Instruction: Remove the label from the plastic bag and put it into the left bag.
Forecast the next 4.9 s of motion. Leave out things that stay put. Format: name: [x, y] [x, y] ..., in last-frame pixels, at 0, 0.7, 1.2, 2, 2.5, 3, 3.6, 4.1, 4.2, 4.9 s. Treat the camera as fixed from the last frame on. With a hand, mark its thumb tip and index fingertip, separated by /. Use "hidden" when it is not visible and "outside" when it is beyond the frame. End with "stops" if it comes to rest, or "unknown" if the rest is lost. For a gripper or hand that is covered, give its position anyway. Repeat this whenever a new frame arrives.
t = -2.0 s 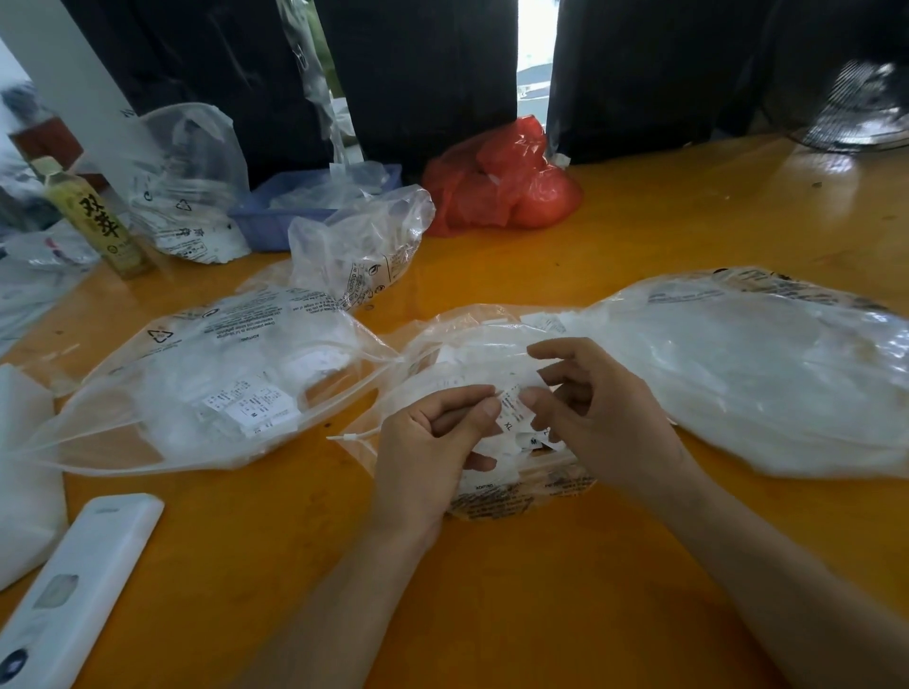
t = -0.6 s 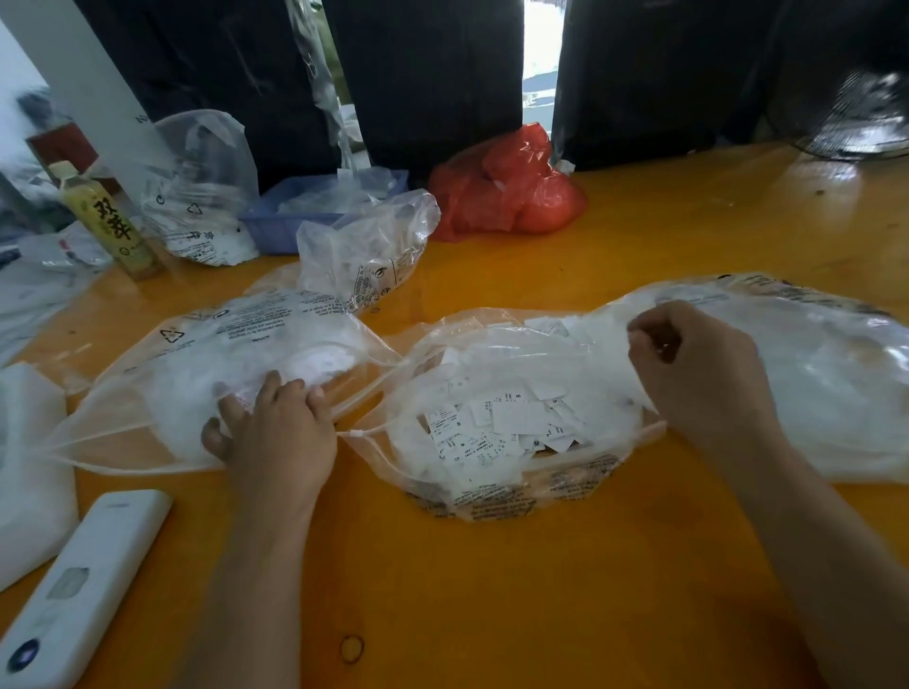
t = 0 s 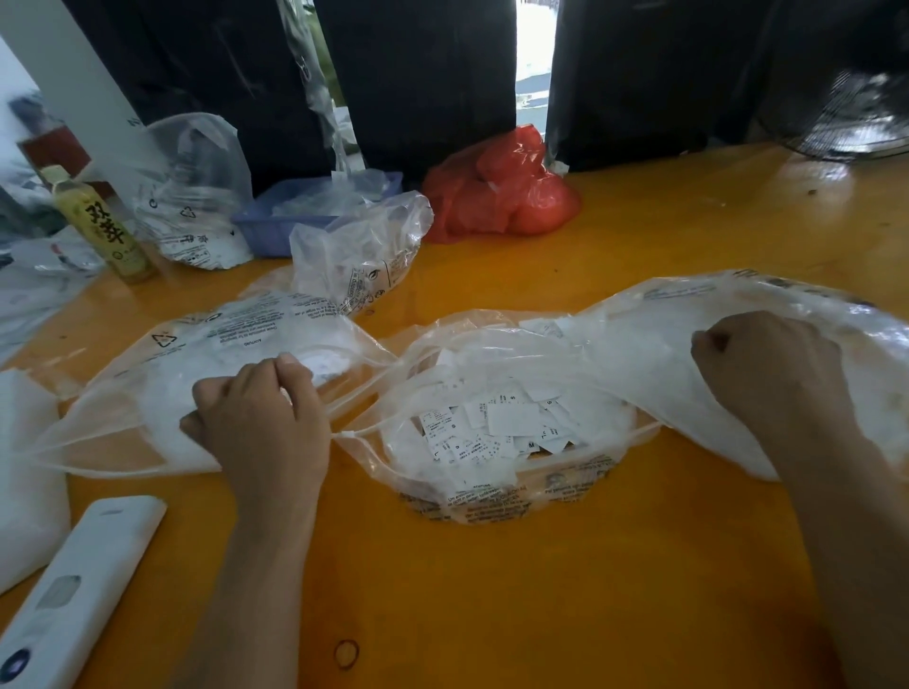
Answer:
small clear pouch: hidden hidden [618, 326] [509, 411] [496, 419] [453, 409] [478, 415] [480, 421] [480, 423] [491, 431]
left hand: [274, 361]/[294, 384] [433, 378]/[461, 399] [446, 381]/[475, 399] [498, 400]/[503, 403] [483, 391]/[480, 395] [442, 380]/[435, 387] [471, 400]/[469, 389] [479, 393]/[489, 388] [485, 397]/[494, 388] [507, 412]/[511, 394]
right hand: [717, 330]/[730, 380] [686, 310]/[674, 328] [652, 310]/[642, 288] [529, 387]/[524, 389] [524, 399]/[521, 410] [521, 394]/[528, 399] [558, 360]/[555, 379] [549, 364]/[558, 383] [549, 358]/[556, 377] [533, 380]/[537, 373]

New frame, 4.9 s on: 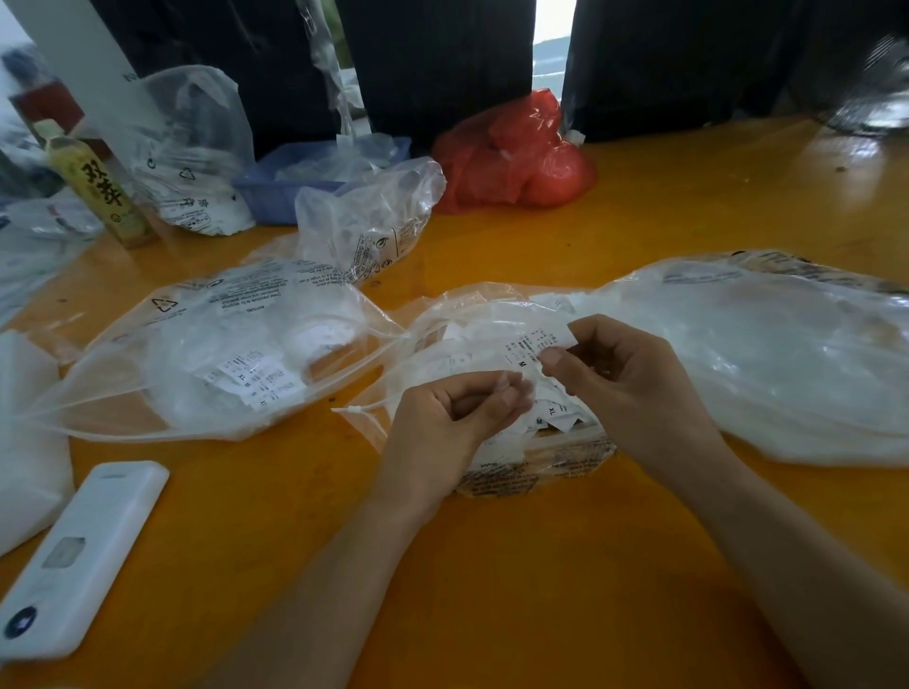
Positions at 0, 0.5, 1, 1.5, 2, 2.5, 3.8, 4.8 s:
small clear pouch: [504, 405] [501, 411] [496, 416] [510, 386] [508, 370] [460, 364] [253, 377] [253, 377]
white printed label: [541, 345] [529, 377] [495, 416] [506, 381] [499, 374] [457, 365] [253, 377] [253, 377]
small clear pouch: hidden hidden hidden hidden hidden hidden [703, 295] [523, 381]
left hand: [519, 387]/[523, 369] [510, 384]/[511, 366] [497, 375]/[506, 363] [501, 380]/[495, 362] [481, 369]/[474, 340] [429, 362]/[446, 342] [436, 346]/[458, 357] [527, 384]/[504, 350]
right hand: [547, 354]/[551, 347] [536, 375]/[542, 368] [512, 391]/[508, 382] [537, 360]/[548, 358] [548, 352]/[557, 344] [567, 339]/[568, 325] [736, 257]/[720, 272] [519, 395]/[521, 347]

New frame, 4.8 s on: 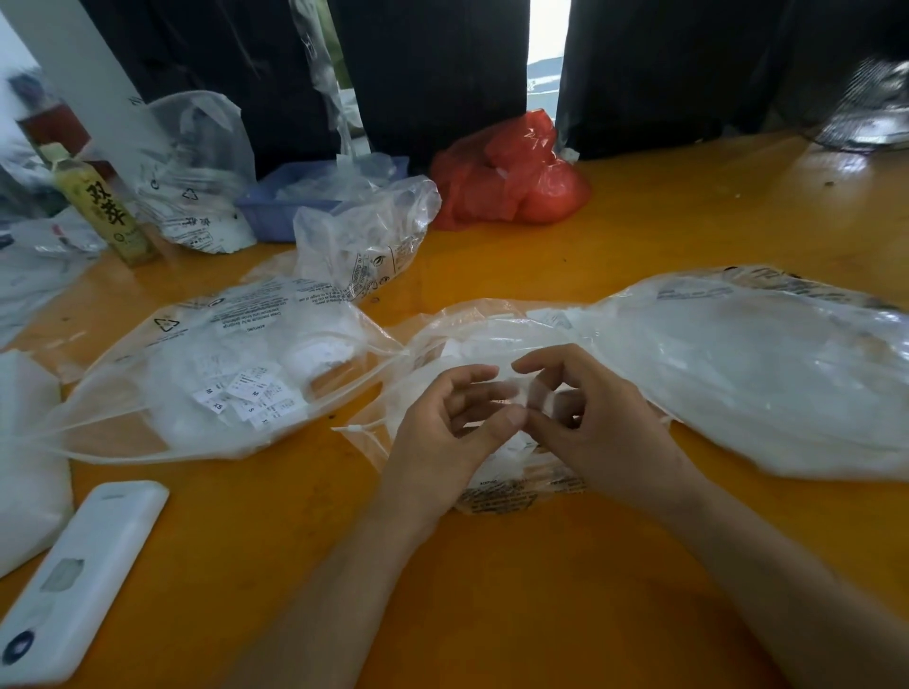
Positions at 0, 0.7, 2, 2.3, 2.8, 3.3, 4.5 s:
small clear pouch: [520, 398] [507, 418] [483, 412] [482, 416] [492, 427] stops
white printed label: hidden hidden [583, 352] [571, 354] [537, 372] [531, 382] [521, 409]
left hand: [524, 401]/[501, 367] [496, 381]/[497, 377] [481, 384]/[486, 373] [489, 392]/[490, 375] [500, 389]/[503, 384] [504, 402]/[505, 383] [497, 397]/[497, 383]
right hand: [516, 412]/[518, 364] [520, 391]/[530, 418] [568, 354]/[591, 314] [559, 359]/[562, 351] [554, 359]/[548, 345] [553, 369]/[541, 355] [542, 391]/[529, 383]

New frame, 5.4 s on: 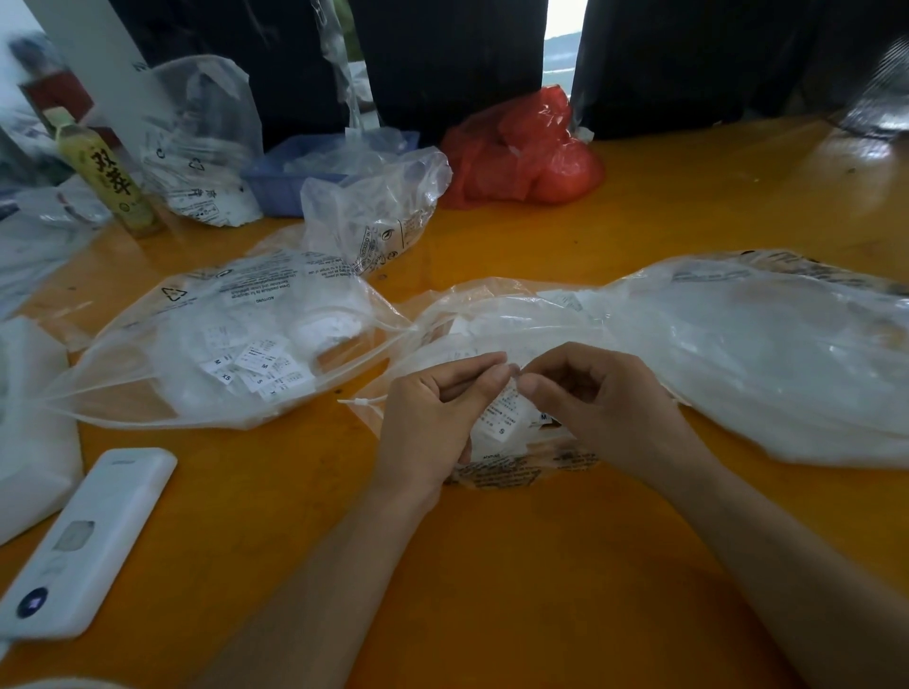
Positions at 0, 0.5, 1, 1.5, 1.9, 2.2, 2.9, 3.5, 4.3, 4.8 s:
small clear pouch: [501, 408] [509, 366] [249, 351] [260, 367] stops
white printed label: [500, 411] [501, 366] [379, 366] [260, 367] stops
small clear pouch: hidden hidden hidden hidden [625, 286] [513, 375] [477, 368] [474, 373] [491, 387] [501, 393]
left hand: [506, 368]/[505, 353] [480, 363]/[483, 331] [284, 354]/[273, 338] [359, 326]/[374, 346] [490, 353]/[511, 340] [521, 369]/[535, 357] [489, 342]/[479, 348] [483, 352]/[483, 350] [492, 365]/[487, 353] [506, 372]/[508, 355]
right hand: [523, 380]/[518, 379] [567, 343]/[572, 335] [725, 309]/[724, 343] [760, 318]/[756, 357] [655, 312]/[654, 332] [549, 379]/[561, 406] [542, 361]/[549, 383] [527, 376]/[527, 375] [571, 333]/[573, 344] [583, 336]/[597, 318]

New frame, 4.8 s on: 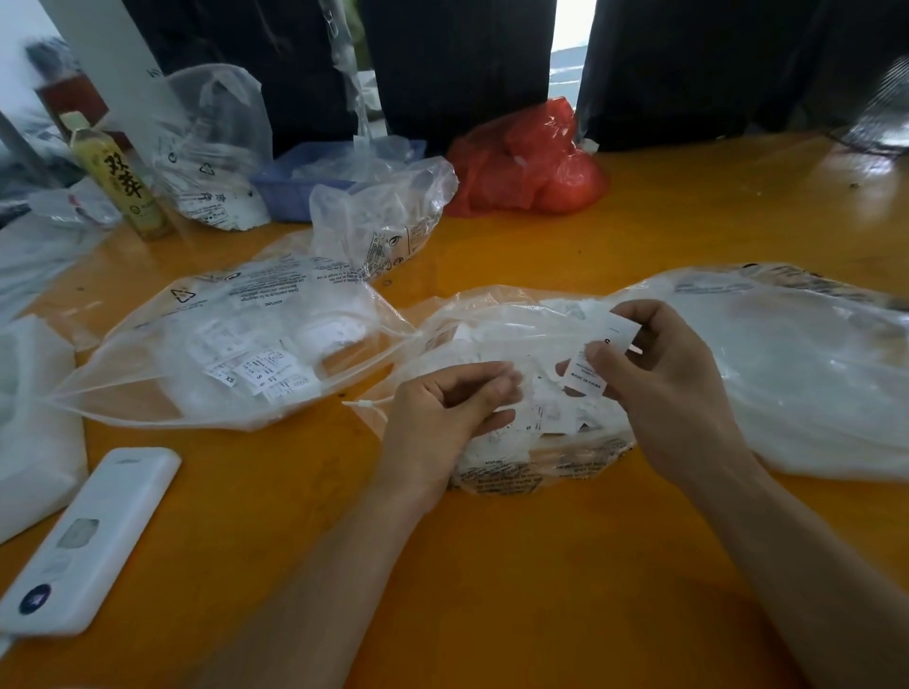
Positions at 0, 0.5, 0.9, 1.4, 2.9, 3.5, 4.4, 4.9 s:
small clear pouch: [504, 399] [516, 401] [515, 404] [526, 403] [255, 348] [284, 363] stops
white printed label: [601, 354] [593, 347] [582, 361] [543, 388] hidden hidden [283, 367] [283, 367]
left hand: [509, 379]/[511, 362] [510, 380]/[517, 369] [516, 387]/[518, 371] [521, 390]/[527, 373] [293, 360]/[285, 346] [355, 330]/[356, 354] [528, 383]/[525, 377] [514, 381]/[520, 364]
right hand: [586, 345]/[599, 327] [574, 345]/[580, 322] [565, 358]/[559, 338] [555, 378]/[531, 356] [715, 298]/[710, 315] [744, 331]/[748, 369] [548, 363]/[535, 351] [544, 370]/[538, 379]

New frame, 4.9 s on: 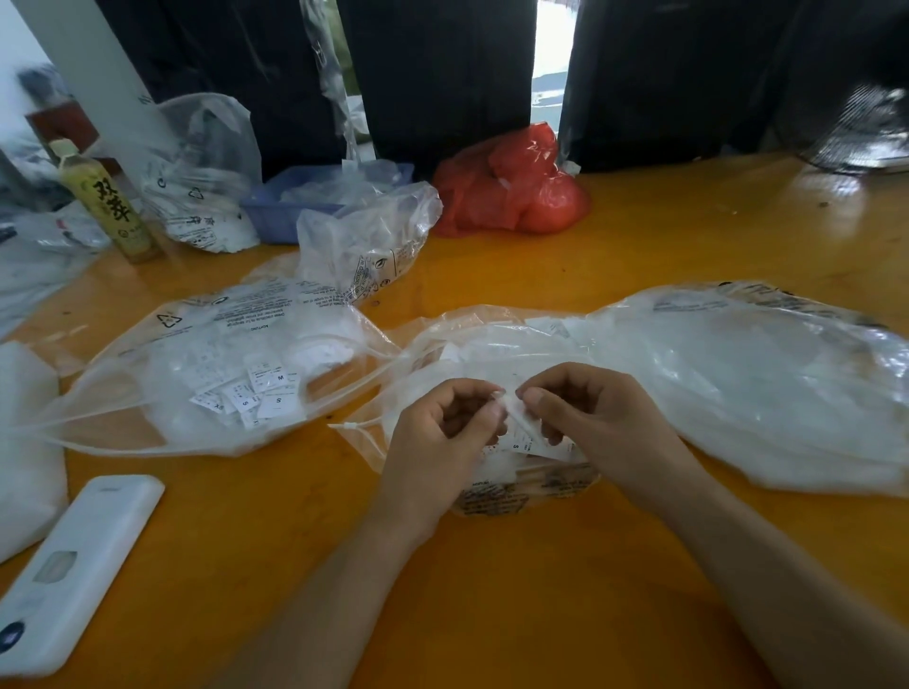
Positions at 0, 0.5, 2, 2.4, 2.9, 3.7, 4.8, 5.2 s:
white printed label: hidden hidden [551, 374] [577, 360] [542, 369] [534, 391] [532, 413] [512, 429]
left hand: [498, 402]/[503, 385] [489, 390]/[499, 399] [498, 403]/[497, 386] [500, 395]/[504, 384] [512, 396]/[511, 383] [513, 408]/[516, 392] [516, 413]/[522, 395] [511, 400]/[512, 381]
right hand: [526, 390]/[521, 400] [528, 386]/[529, 401] [558, 377]/[560, 347] [561, 365]/[567, 378] [554, 370]/[559, 348] [561, 373]/[542, 365] [552, 387]/[529, 376] [526, 393]/[522, 386]

